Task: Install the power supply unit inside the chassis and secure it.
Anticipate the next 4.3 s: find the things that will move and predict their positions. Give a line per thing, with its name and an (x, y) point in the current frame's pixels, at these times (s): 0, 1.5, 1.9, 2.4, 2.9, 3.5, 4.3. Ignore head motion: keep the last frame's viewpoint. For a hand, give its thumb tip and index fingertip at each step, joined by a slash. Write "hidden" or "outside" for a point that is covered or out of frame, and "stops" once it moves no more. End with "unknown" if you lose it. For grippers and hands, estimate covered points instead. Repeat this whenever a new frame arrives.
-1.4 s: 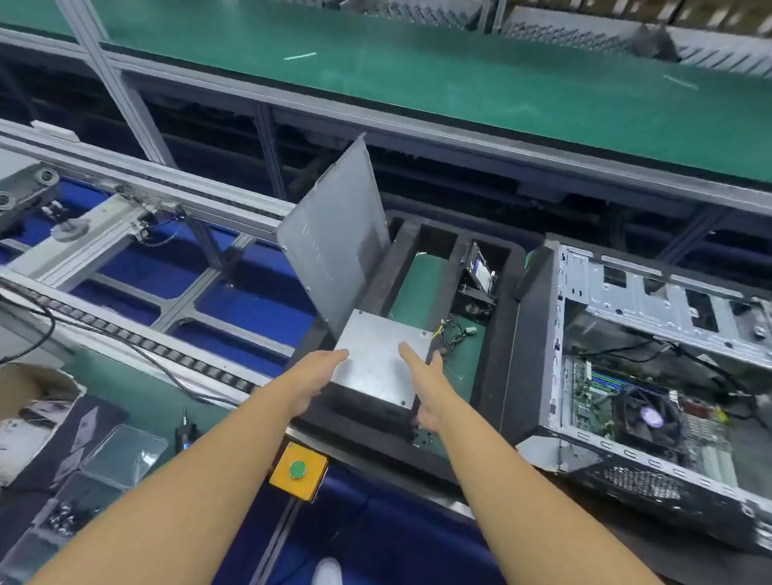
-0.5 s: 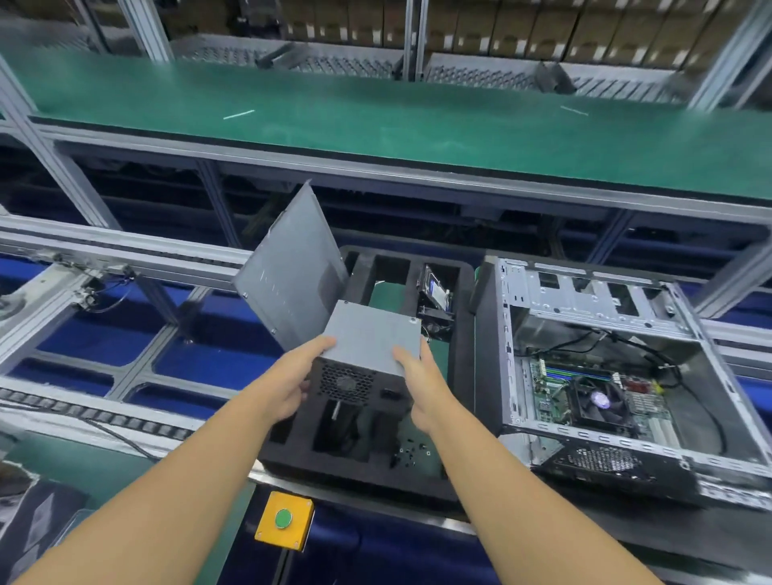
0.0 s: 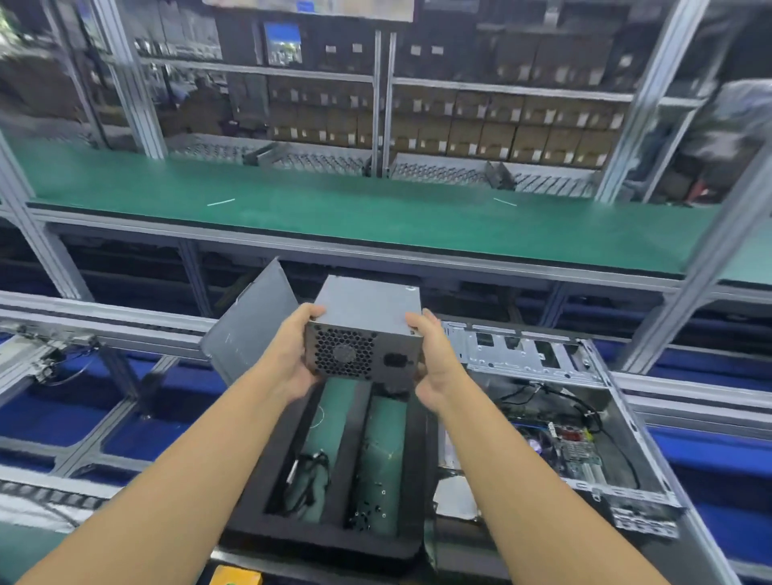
grey metal power supply unit: (364, 330) (542, 356) (527, 376) (521, 397) (497, 416) (514, 370) (493, 375)
left hand: (326, 310)/(334, 321) (505, 338)/(500, 342) (502, 334)/(506, 354) (468, 343)/(471, 329) (459, 376)/(450, 356) (472, 323)/(493, 346) (471, 321)/(513, 348)
right hand: (400, 319)/(412, 313) (569, 348)/(613, 306) (555, 355)/(535, 371) (532, 362)/(559, 345) (508, 382)/(529, 369) (553, 369)/(526, 370) (516, 377)/(509, 377)

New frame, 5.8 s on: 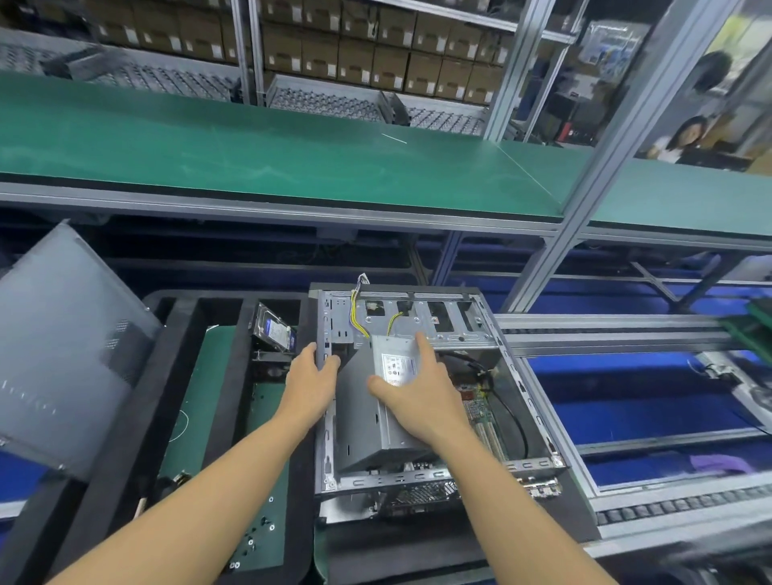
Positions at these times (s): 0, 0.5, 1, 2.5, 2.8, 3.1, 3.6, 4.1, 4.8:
grey metal power supply unit: (380, 402) (374, 408) (376, 411) (369, 407) (359, 408) (358, 419) stops
left hand: (333, 355)/(313, 340) (338, 346)/(336, 333) (351, 340)/(346, 339) (399, 313)/(392, 314) (395, 333)/(384, 340) (368, 358)/(368, 338) (363, 384)/(329, 380) (361, 391)/(350, 392) (355, 383)/(350, 389)
right hand: (371, 377)/(419, 329) (356, 389)/(404, 341) (345, 407)/(400, 346) (344, 407)/(390, 346) (336, 386)/(388, 352) (349, 393)/(392, 368) (345, 402)/(359, 375) (351, 396)/(366, 370) (366, 401)/(395, 352)

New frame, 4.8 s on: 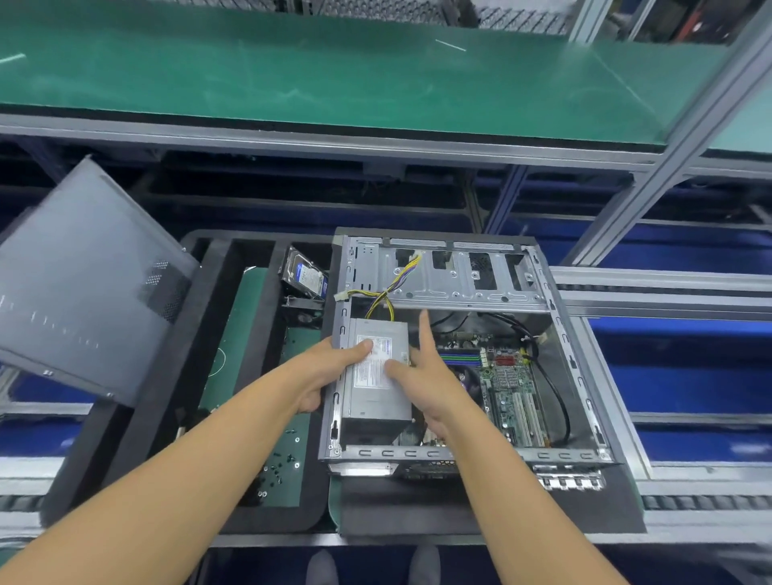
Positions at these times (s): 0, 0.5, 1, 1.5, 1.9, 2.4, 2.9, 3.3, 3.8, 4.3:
grey metal power supply unit: (378, 376) (384, 377) (392, 365) (386, 372) (377, 372) (375, 372) (366, 372) (369, 374) (368, 382) (368, 385)
left hand: (374, 343)/(371, 347) (386, 426)/(381, 320) (384, 413)/(410, 305) (376, 421)/(409, 319) (362, 360)/(336, 316) (356, 365)/(354, 326) (352, 340)/(340, 317) (346, 336)/(339, 315) (350, 339)/(337, 316) (344, 336)/(336, 315)
right hand: (385, 363)/(423, 310) (387, 431)/(387, 326) (401, 418)/(403, 319) (387, 417)/(399, 330) (367, 366)/(403, 321) (373, 370)/(398, 328) (352, 342)/(388, 321) (365, 348)/(375, 329) (360, 335)/(381, 339) (352, 343)/(360, 341)

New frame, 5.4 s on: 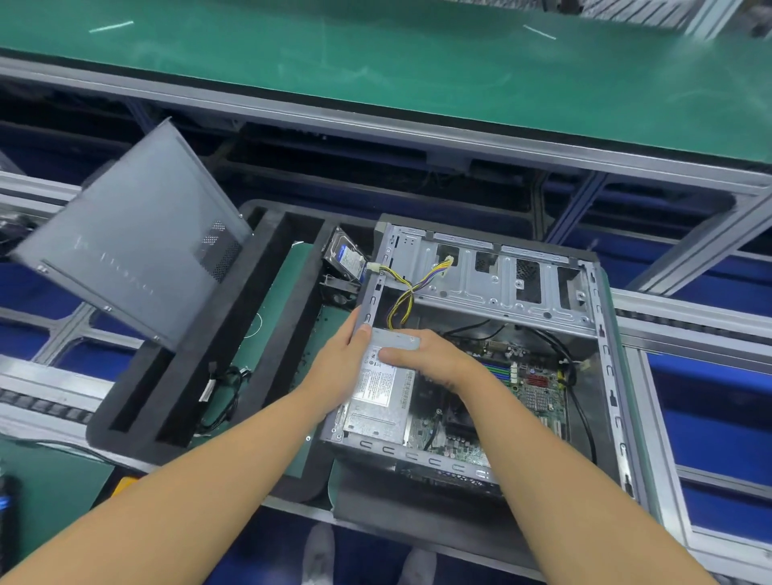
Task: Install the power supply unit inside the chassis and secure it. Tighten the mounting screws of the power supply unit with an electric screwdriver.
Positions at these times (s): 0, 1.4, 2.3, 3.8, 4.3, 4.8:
black electric screwdriver: (4, 513) (4, 513) (4, 513) (4, 513) (4, 513) (15, 534)
left hand: (365, 323)/(364, 301) (369, 323)/(362, 303) (359, 330)/(356, 300) (243, 428)/(234, 371) outside outside
right hand: (375, 354)/(372, 342) (376, 346)/(373, 360) (384, 332)/(376, 360) (237, 361)/(216, 340) outside outside/(26, 524)

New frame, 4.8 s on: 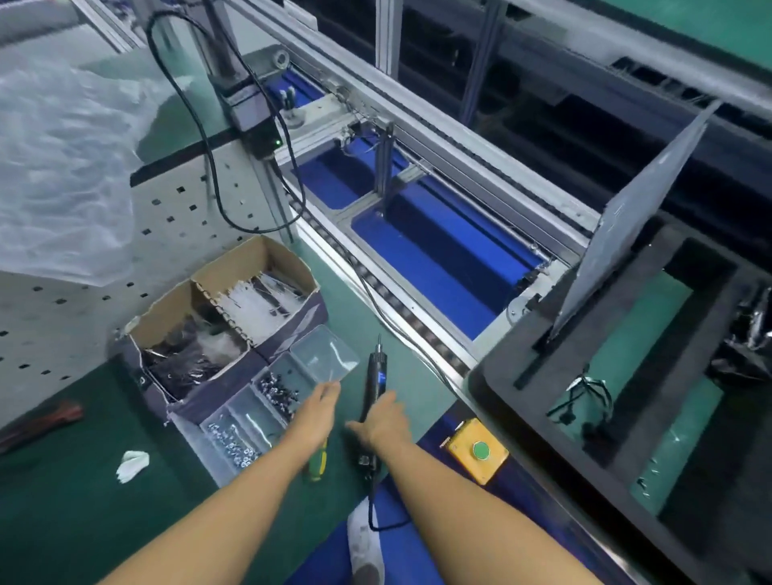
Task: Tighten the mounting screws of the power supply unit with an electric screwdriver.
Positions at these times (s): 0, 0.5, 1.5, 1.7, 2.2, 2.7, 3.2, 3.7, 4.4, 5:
black electric screwdriver: (374, 404) (425, 384) (758, 527) (755, 524) (750, 519) (745, 517) (746, 504) (754, 508) (751, 506) outside
small screw: hidden hidden hidden hidden hidden hidden hidden (727, 413) (737, 412) outside
left hand: (335, 381)/(338, 383) (382, 371)/(392, 376) (659, 453)/(664, 452) (671, 449)/(681, 450) (664, 444)/(663, 452) (681, 450)/(676, 449) (728, 408)/(737, 414) (727, 411)/(734, 415) (744, 413)/(751, 417) outside
right hand: (348, 422)/(385, 402) (415, 412)/(420, 390) (733, 548)/(760, 523) (724, 529)/outside (710, 511)/(768, 521) (709, 508)/(763, 515) (709, 503)/(757, 485) (709, 514)/(765, 490) (716, 513)/(761, 483) (749, 521)/outside

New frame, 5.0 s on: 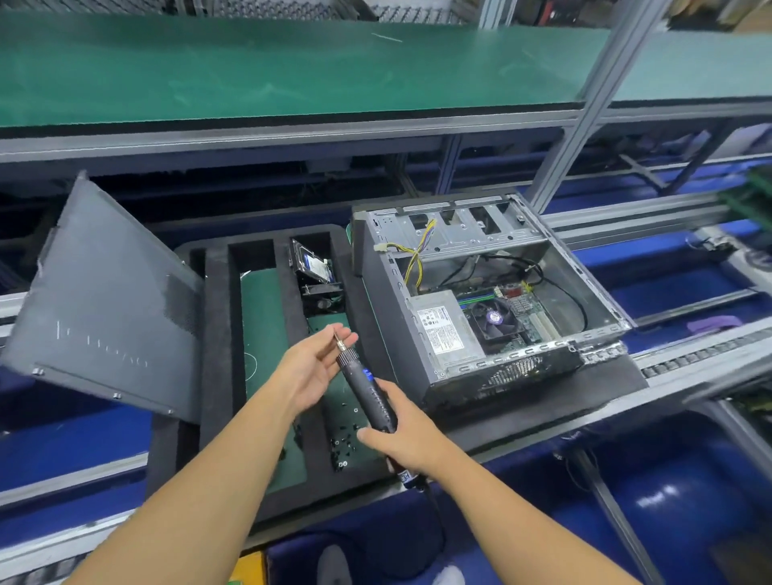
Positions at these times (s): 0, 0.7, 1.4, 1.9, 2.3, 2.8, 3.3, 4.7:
black electric screwdriver: (372, 400) (544, 498) (554, 491) (548, 483) (544, 480) (550, 487) (544, 487) (396, 429)
small screw: (334, 334) (504, 382) (514, 388) (507, 384) (505, 383) (512, 386) (505, 385) hidden
left hand: (334, 331)/(345, 329) (491, 364)/(491, 385) (461, 315)/(440, 294) (462, 315)/(441, 297) (462, 315)/(440, 293) (461, 315)/(440, 294) (462, 315)/(441, 292) (349, 389)/(355, 393)
right hand: (357, 429)/(365, 379) (518, 523)/(539, 463) (536, 519)/(549, 438) (529, 509)/(541, 429) (528, 507)/(538, 427) (531, 500)/(547, 428) (526, 508)/(536, 431) (383, 442)/(395, 386)

